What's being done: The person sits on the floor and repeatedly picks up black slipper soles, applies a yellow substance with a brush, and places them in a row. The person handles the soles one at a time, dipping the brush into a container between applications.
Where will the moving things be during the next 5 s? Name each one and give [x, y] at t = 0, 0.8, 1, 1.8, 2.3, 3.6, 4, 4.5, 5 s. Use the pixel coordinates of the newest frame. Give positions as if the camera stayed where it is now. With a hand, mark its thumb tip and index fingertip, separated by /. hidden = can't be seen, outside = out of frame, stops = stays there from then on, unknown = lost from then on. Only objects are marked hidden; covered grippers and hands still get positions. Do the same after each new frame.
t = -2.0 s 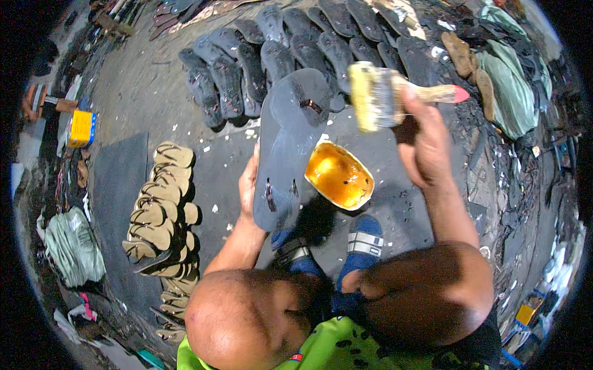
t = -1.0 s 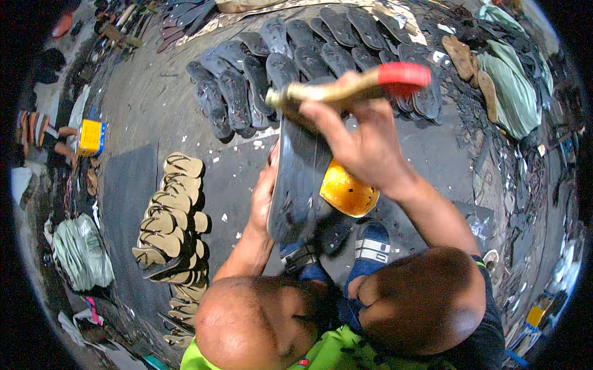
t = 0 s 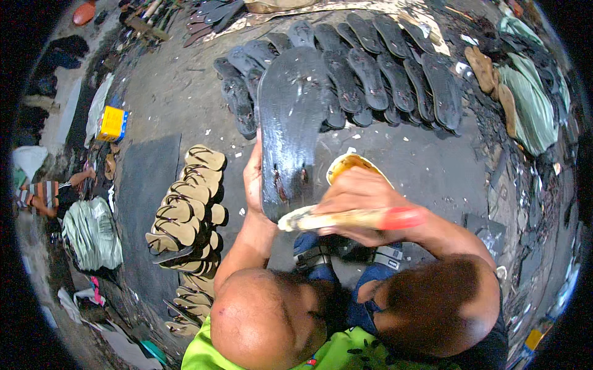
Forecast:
paintbrush with red-tipped wooden handle: [347, 219] [325, 232] [344, 155] [418, 130] [420, 152] [414, 195] [411, 207] [411, 103] [377, 150]
tan flip-flop with black sole: [291, 131] [256, 139] [295, 128] [332, 12] [347, 34] stops
tan flip-flop with black sole: [205, 156] [205, 156] [205, 156] [205, 156] [205, 156] [304, 216] [304, 211] [331, 163] [344, 157]
left hand: [256, 136]/[280, 119] [261, 117]/[288, 107] [274, 127]/[299, 112] [310, 22]/[316, 28] [308, 39]/[306, 38] [306, 237]/[303, 225] [305, 226]/[304, 210] [295, 159]/[322, 151] [310, 149]/[338, 144]
right hand: [333, 203]/[329, 193] [319, 228]/[304, 215] [319, 167]/[315, 152] [406, 134]/[404, 129] [409, 155]/[409, 152] [406, 206]/[412, 195] [409, 215]/[412, 210] [390, 105]/[382, 102] [377, 146]/[359, 144]

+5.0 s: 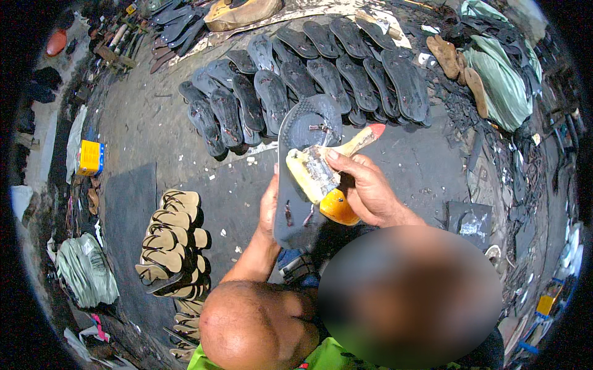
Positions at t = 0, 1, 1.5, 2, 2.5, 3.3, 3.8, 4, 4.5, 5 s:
paintbrush with red-tipped wooden handle: [334, 157] [353, 160] [321, 155] [370, 84] [312, 234] [376, 90] [344, 100] [314, 236] [316, 246] [313, 110]
tan flip-flop with black sole: [304, 168] [327, 171] [292, 166] [301, 168] [279, 163] [279, 171] [265, 160] [248, 152] [246, 149] [282, 171]
left hand: [268, 165]/[297, 156] [200, 144]/[211, 145] [253, 164]/[291, 151] [264, 168]/[285, 145] [248, 157]/[262, 134] [236, 178]/[258, 158] [233, 168]/[258, 152] [218, 152]/[239, 134] [218, 142]/[244, 124] [252, 160]/[272, 138]
right hand: [333, 153]/[315, 154] [343, 160]/[329, 161] [319, 152]/[302, 153] [341, 96]/[337, 89] [290, 236]/[284, 225] [340, 101]/[338, 97] [318, 115]/[313, 104] [294, 244]/[289, 236] [295, 242]/[292, 236] [278, 136]/[277, 125]

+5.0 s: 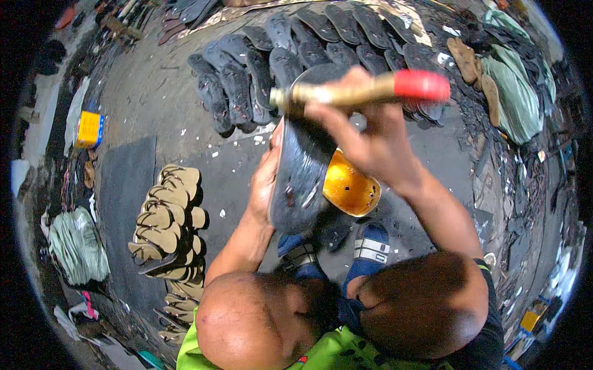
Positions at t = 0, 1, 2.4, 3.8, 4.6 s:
paintbrush with red-tipped wooden handle: [357, 92] [419, 124] [358, 168] [410, 99] [328, 247]
tan flip-flop with black sole: [306, 153] [278, 26] [298, 25] stops
tan flip-flop with black sole: [175, 187] hidden [171, 196] [297, 135] [280, 134]
left hand: [275, 136]/[297, 116] [261, 20]/[270, 21] [157, 193]/[159, 199] [259, 138]/[294, 121] [248, 122]/[278, 110]
right hand: [316, 113]/[315, 101] [407, 123]/[408, 121] [350, 175]/[356, 167] [399, 100]/[380, 95] [311, 246]/[300, 233]

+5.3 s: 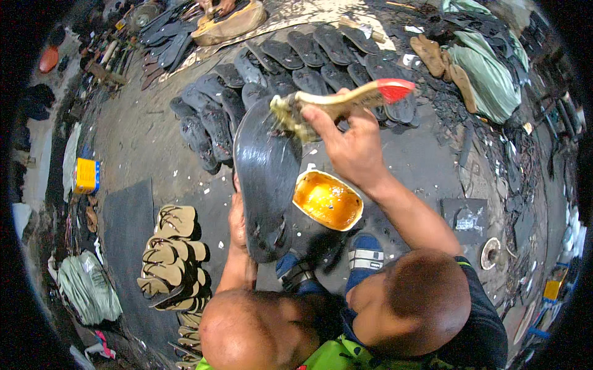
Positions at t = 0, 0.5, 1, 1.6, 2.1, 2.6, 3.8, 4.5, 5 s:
paintbrush with red-tipped wooden handle: [338, 102] [369, 92] [255, 253] [321, 126] [319, 169] [365, 148] [318, 201] [366, 203] [372, 200]
tan flip-flop with black sole: [269, 178] [260, 171] [236, 175] [296, 176] [246, 159] [201, 145] [237, 64] stops
tan flip-flop with black sole: [176, 220] [176, 220] [176, 220] [176, 220] [176, 220] [176, 220] [167, 219] [204, 230] [278, 243]
left hand: [233, 188]/[256, 168] [212, 192]/[238, 173] [246, 162]/[265, 152] [233, 147]/[258, 138] [225, 152]/[246, 140] [186, 139]/[203, 129] [178, 216]/[163, 220] [206, 242]/[202, 234] [292, 255]/[284, 240]
right hand: [309, 113]/[311, 105] [324, 102]/[324, 91] [255, 249]/[262, 231] [282, 163]/[285, 158] [292, 197]/[289, 185] [349, 160]/[345, 144] [322, 202]/[320, 194] [362, 207]/[370, 204] [368, 210]/[373, 200]

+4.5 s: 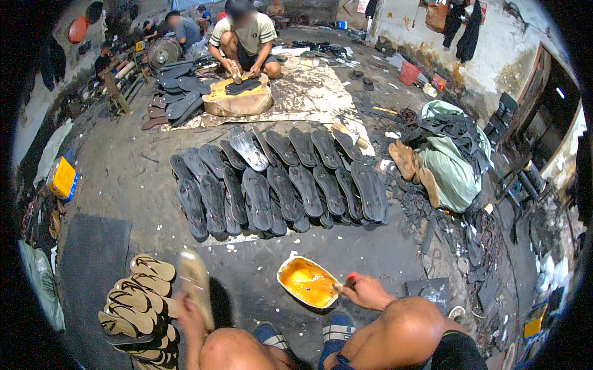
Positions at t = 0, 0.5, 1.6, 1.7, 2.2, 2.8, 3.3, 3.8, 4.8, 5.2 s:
paintbrush with red-tipped wooden handle: [345, 285] [349, 283] [328, 235] [320, 256] [330, 233] [347, 237] [314, 291] [367, 193] [373, 229] [349, 239]
tan flip-flop with black sole: [196, 290] [260, 314] [294, 246] [292, 241] [279, 237] [283, 225] [283, 230] [291, 241] [225, 155] [221, 156]
left hand: [189, 301]/[186, 293] [270, 327]/[264, 314] [270, 242]/[280, 223] [271, 240]/[282, 221] [251, 234]/[262, 215] [252, 213]/[270, 199] [259, 216]/[273, 201] [256, 235]/[272, 219] [207, 150]/[208, 154] [163, 239]/[146, 242]
right hand: [342, 288]/[347, 287] [346, 291]/[349, 284] [311, 250]/[311, 239] [308, 260]/[310, 249] [311, 254]/[311, 247] [312, 247]/[314, 239] [298, 292]/[294, 281] [338, 203]/[339, 197] [363, 231]/[366, 229] [343, 242]/[341, 240]

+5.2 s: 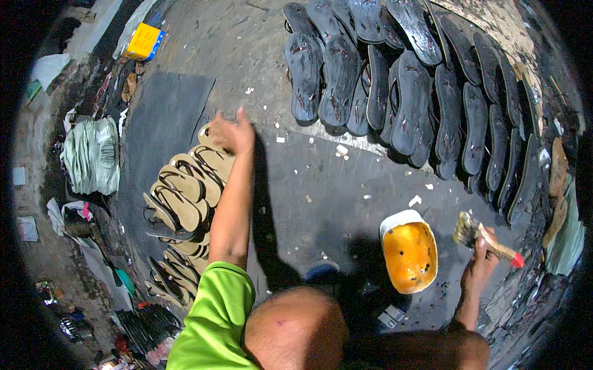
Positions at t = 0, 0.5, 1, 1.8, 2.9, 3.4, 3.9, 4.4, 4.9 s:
paintbrush with red-tipped wooden handle: [487, 240] [425, 240] [437, 287] [525, 251] [549, 269] [539, 278] [384, 348] [472, 349] [515, 294]
tan flip-flop with black sole: [217, 139] [274, 159] [338, 238] [426, 285] [432, 292] [450, 302] [427, 305] [457, 334] [439, 298]
left hand: [253, 106]/[229, 108] [264, 169]/[257, 150] [333, 265]/[335, 247] [378, 242]/[412, 223] [386, 268]/[416, 240] [372, 261]/[417, 248] [357, 209]/[414, 214] [398, 204]/[452, 221] [395, 228]/[435, 208]
right hand: [481, 241]/[479, 232] [418, 246]/[426, 241] [433, 294]/[443, 289] [515, 254]/[509, 231] [539, 264]/[543, 241] [521, 273]/[530, 259] [372, 337]/[377, 342] [428, 334]/[433, 343] [472, 305]/[491, 282]

